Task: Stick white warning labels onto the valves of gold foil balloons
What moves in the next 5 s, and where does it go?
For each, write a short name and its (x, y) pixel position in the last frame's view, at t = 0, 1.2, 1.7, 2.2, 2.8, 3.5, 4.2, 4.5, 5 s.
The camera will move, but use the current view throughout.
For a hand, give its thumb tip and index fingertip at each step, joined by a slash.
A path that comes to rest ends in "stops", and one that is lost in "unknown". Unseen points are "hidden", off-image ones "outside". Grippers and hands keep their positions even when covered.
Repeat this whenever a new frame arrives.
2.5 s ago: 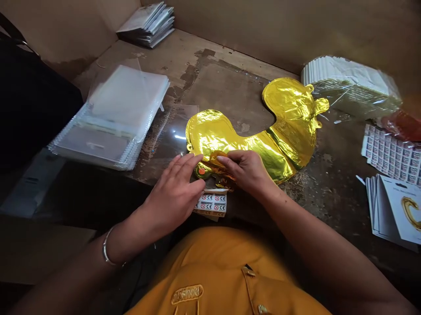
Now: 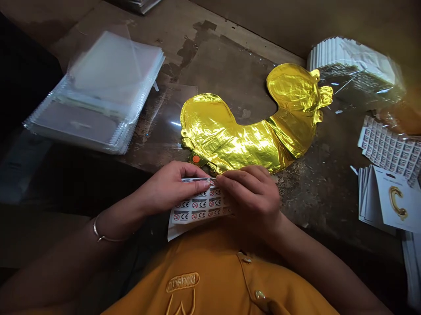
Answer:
sheet of white warning labels: (199, 207) (198, 206) (213, 192) (207, 192) (205, 194) (205, 194) (204, 196) (204, 193) (208, 192)
gold foil letter balloon: (245, 147) (245, 147) (245, 147) (245, 147) (245, 147) (245, 147) (243, 139) (244, 140) (250, 134)
left hand: (213, 186)/(213, 187) (214, 183)/(213, 185) (198, 179)/(201, 179) (194, 175)/(199, 173) (193, 175)/(200, 172) (192, 175)/(199, 173) (194, 177)/(198, 176) stops
right hand: (223, 186)/(217, 181) (221, 184)/(219, 182) (232, 141)/(233, 145) (215, 144)/(214, 150) (210, 148)/(211, 153) (209, 148)/(210, 154) (211, 162)/(206, 154) (211, 163)/(206, 158) (213, 142)/(225, 158)

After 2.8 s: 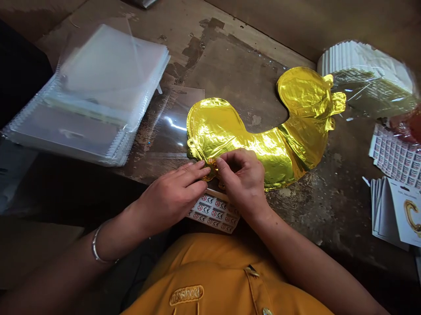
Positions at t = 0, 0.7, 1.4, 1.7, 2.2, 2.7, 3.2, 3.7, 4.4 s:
sheet of white warning labels: (214, 212) (214, 212) (213, 214) (213, 210) (218, 210) (224, 217) (225, 217) (224, 214) (236, 212)
gold foil letter balloon: (257, 149) (257, 149) (259, 152) (259, 153) (266, 146) (261, 141) (248, 147) (280, 108) (307, 110)
left hand: (200, 190)/(207, 186) (199, 189)/(207, 186) (202, 192)/(206, 190) (200, 192)/(203, 192) (201, 190)/(203, 190) (218, 191)/(210, 192) (218, 190)/(213, 191) (215, 189)/(209, 193) (226, 196)/(225, 197)
right hand: (220, 159)/(220, 165) (218, 159)/(218, 165) (220, 176)/(215, 166) (220, 175)/(214, 169) (224, 154)/(235, 170) (234, 149)/(233, 147) (245, 152)/(239, 153) (301, 124)/(297, 123) (250, 204)/(246, 185)

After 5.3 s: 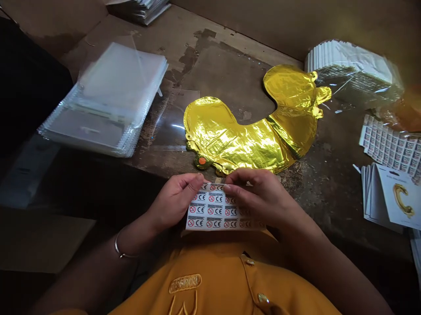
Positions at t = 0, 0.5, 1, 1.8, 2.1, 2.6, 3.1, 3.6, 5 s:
sheet of white warning labels: (220, 208) (215, 203) (212, 200) (221, 192) (220, 196) (219, 195) (218, 195) (217, 195) (223, 200)
gold foil letter balloon: (245, 146) (245, 146) (245, 146) (245, 146) (245, 146) (245, 146) (245, 146) (245, 146) (250, 136)
left hand: (212, 181)/(211, 191) (216, 187)/(213, 192) (212, 181)/(211, 191) (203, 182)/(209, 180) (201, 180)/(207, 178) (201, 180)/(208, 178) (201, 180)/(207, 178) (201, 180)/(207, 178) (211, 177)/(211, 176)
right hand: (225, 186)/(227, 192) (223, 183)/(220, 180) (223, 190)/(218, 186) (236, 148)/(238, 151) (216, 150)/(217, 155) (214, 150)/(215, 155) (213, 151)/(214, 156) (216, 143)/(222, 139) (218, 142)/(223, 152)

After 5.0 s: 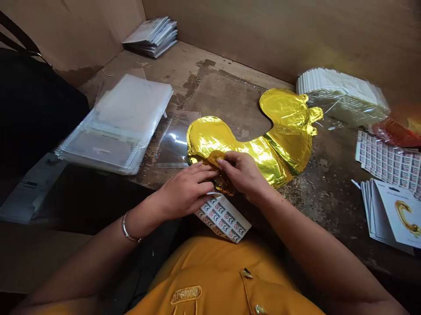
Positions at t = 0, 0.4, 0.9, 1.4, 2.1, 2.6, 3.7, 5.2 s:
sheet of white warning labels: (222, 218) (224, 217) (223, 216) (223, 215) (217, 210) (211, 212) (208, 212) (206, 218)
gold foil letter balloon: (247, 156) (247, 156) (240, 151) (290, 128) (287, 126) stops
right hand: (217, 160)/(222, 170) (222, 170)/(219, 171) (243, 166)/(237, 169) (326, 119)/(321, 124) (231, 192)/(232, 192) (214, 189)/(211, 191) (211, 190)/(209, 190) (214, 192)/(211, 191)

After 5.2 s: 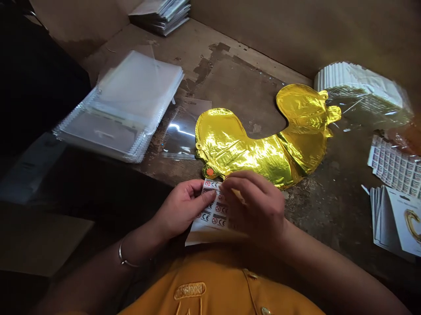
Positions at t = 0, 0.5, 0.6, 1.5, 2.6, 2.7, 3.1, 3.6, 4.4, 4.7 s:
sheet of white warning labels: (216, 214) (217, 216) (217, 217) (218, 215) (221, 209) (221, 209) (221, 208) (221, 208) (221, 206) (224, 207)
left hand: (224, 194)/(221, 194) (225, 195)/(222, 198) (225, 195)/(221, 199) (213, 182)/(208, 200) (207, 190)/(209, 189) (207, 190)/(209, 189) (208, 189)/(210, 188) (208, 189)/(211, 189) (204, 186)/(208, 186) (207, 185)/(210, 184)
right hand: (226, 188)/(223, 187) (221, 186)/(218, 190) (222, 188)/(218, 189) (222, 196)/(218, 192) (226, 159)/(227, 166) (225, 159)/(227, 166) (223, 162)/(225, 169) (219, 163)/(224, 170) (225, 173)/(219, 167) (225, 162)/(228, 168)

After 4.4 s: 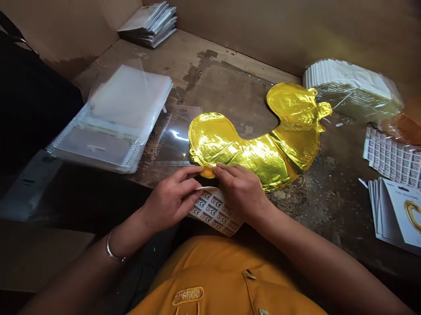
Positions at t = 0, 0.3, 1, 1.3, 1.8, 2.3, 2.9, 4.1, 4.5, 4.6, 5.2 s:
sheet of white warning labels: (216, 211) (220, 212) (226, 219) (224, 218) (223, 214) (219, 215) (224, 260) (222, 228) (229, 219) (231, 218) (241, 228)
gold foil letter balloon: (249, 157) (244, 151) (248, 153) (247, 154) (300, 115) (304, 125) (304, 125) (297, 120) (289, 121) (290, 121) (308, 117)
left hand: (198, 191)/(202, 192) (201, 190)/(205, 189) (215, 190)/(212, 189) (216, 186)/(213, 187) (210, 188)/(215, 187) (214, 188)/(213, 186) (257, 238)/(235, 205) (227, 196)/(226, 199) (227, 192)/(228, 195) (226, 192)/(227, 195) (235, 201)/(236, 204)
right hand: (219, 177)/(213, 171) (218, 166)/(221, 171) (219, 152)/(224, 166) (224, 171)/(219, 157) (317, 112)/(314, 113) (327, 195)/(320, 185) (313, 229)/(304, 217) (332, 119)/(332, 119) (319, 110)/(322, 111) (316, 114)/(315, 116) (313, 146)/(314, 142)

